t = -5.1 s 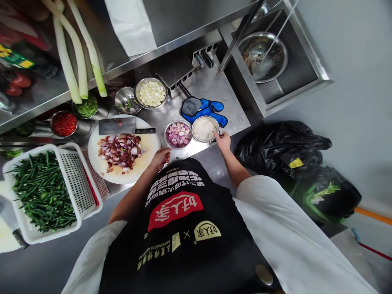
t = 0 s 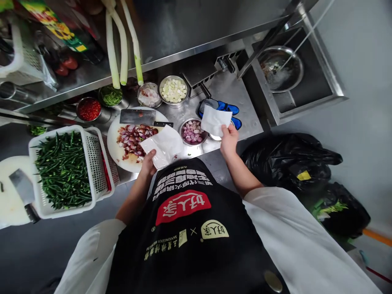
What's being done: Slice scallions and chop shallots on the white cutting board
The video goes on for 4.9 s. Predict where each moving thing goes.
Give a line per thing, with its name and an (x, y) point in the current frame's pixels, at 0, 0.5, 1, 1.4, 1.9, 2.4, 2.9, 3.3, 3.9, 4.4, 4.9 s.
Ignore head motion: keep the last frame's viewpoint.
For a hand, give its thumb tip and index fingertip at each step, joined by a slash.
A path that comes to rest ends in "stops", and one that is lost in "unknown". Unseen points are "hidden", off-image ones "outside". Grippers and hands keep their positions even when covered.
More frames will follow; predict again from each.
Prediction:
white tissue pack: (158, 150) (165, 150) (167, 148) (162, 150) (161, 152) (161, 153) (162, 151) (167, 150) (166, 147) stops
white tissue sheet: (215, 121) (192, 135) (187, 136) (198, 135) (220, 126) (220, 126) (221, 126) (220, 128) (220, 128) hidden hidden
white tissue sheet: hidden hidden hidden hidden hidden hidden hidden (183, 139) (189, 134) (201, 132) (218, 129)
left hand: (156, 150)/(158, 143) (166, 150)/(160, 140) (166, 148)/(163, 139) (163, 149)/(160, 142) (162, 150)/(163, 145) (162, 152)/(162, 148) (162, 150)/(163, 146) (168, 148)/(165, 141) stops
right hand: (219, 126)/(216, 125) (192, 135)/(192, 133) (192, 132)/(190, 132) (205, 129)/(206, 130) (220, 136)/(217, 134) (212, 132)/(213, 126) (215, 136)/(216, 125) (187, 141)/(187, 136) (188, 135)/(189, 132) (205, 126)/(204, 127) (226, 128)/(226, 125)

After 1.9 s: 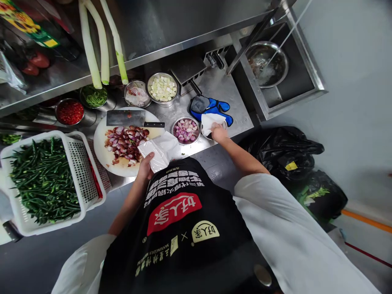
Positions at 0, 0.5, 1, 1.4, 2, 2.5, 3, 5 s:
white tissue pack: (153, 154) (153, 156) (154, 153) (160, 151) (157, 149) (158, 147) (160, 148) (150, 1)
white tissue sheet: hidden hidden hidden (176, 140) (181, 134) (193, 131) (211, 127) (209, 129)
left hand: (154, 153)/(155, 147) (154, 154)/(155, 150) (154, 153)/(155, 148) (160, 150)/(157, 143) (158, 149)/(156, 142) (159, 147)/(152, 139) (159, 149)/(155, 141) (147, 173)/(146, 175)
right hand: (213, 133)/(210, 131) (205, 130)/(206, 124) (208, 134)/(209, 122) (179, 141)/(180, 136) (180, 135)/(181, 132) (197, 125)/(196, 126) (219, 125)/(218, 122) (166, 18)/(176, 28)

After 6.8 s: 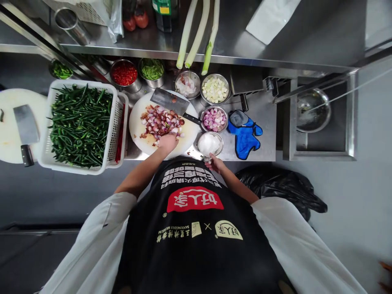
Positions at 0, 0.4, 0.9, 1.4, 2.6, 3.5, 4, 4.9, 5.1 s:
small shallot: (176, 137) (180, 139) (185, 147) (184, 148) hidden hidden hidden hidden hidden
small shallot: hidden hidden hidden hidden (180, 128) (184, 145) stops
left hand: (176, 140)/(175, 137) (182, 143)/(179, 143) (184, 148)/(184, 146) (187, 152)/(184, 148) (175, 146)/(172, 146) (180, 147)/(183, 144) (180, 147)/(183, 146) (180, 146)/(179, 147) (180, 148)/(178, 148)
right hand: (208, 154)/(207, 161) (188, 149)/(191, 146) (184, 145)/(189, 142) (182, 147)/(185, 146) (174, 134)/(177, 129) (183, 144)/(190, 139) stops

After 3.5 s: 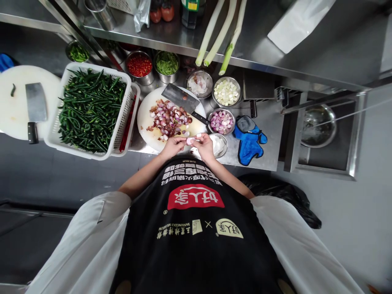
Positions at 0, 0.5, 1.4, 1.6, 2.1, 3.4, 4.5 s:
small shallot: (190, 141) (190, 141) (190, 141) (191, 142) (212, 144) hidden hidden
small shallot: hidden hidden hidden hidden hidden (190, 137) (209, 147)
left hand: (187, 143)/(190, 141) (186, 143)/(190, 143) (187, 143)/(185, 143) (186, 144)/(185, 144) (177, 148)/(171, 148) (166, 146)/(164, 139) (190, 142)/(186, 144)
right hand: (190, 141)/(197, 137) (190, 141)/(198, 137) (191, 139)/(194, 138) (191, 140)/(195, 138) (209, 143)/(213, 140) (187, 140)/(188, 136) (205, 145)/(209, 145)

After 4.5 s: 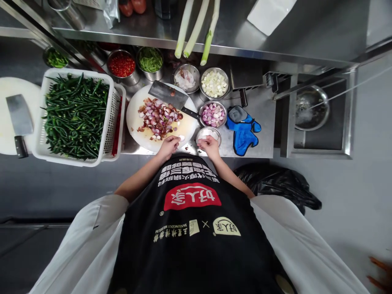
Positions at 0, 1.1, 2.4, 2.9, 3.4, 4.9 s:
small shallot: hidden hidden (181, 118) (184, 139) (186, 140) (185, 143)
left hand: (182, 139)/(178, 141) (187, 141)/(188, 139) (173, 140)/(170, 141) (185, 139)/(183, 140) (183, 142)/(183, 142) (185, 144)/(182, 143)
right hand: (198, 140)/(202, 139) (187, 138)/(192, 136) (181, 123)/(181, 117) (184, 137)/(188, 136) (185, 138)/(192, 135) (185, 141)/(192, 137)

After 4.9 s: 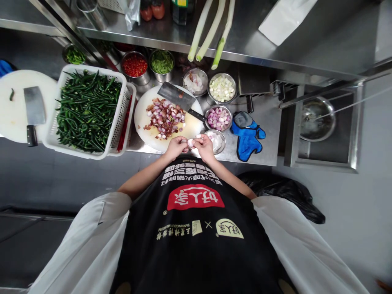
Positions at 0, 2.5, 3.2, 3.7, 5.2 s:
right hand: (191, 141)/(197, 137) (201, 139)/(204, 141) (194, 140)/(199, 138) (194, 139)/(199, 138) (199, 143)/(202, 144)

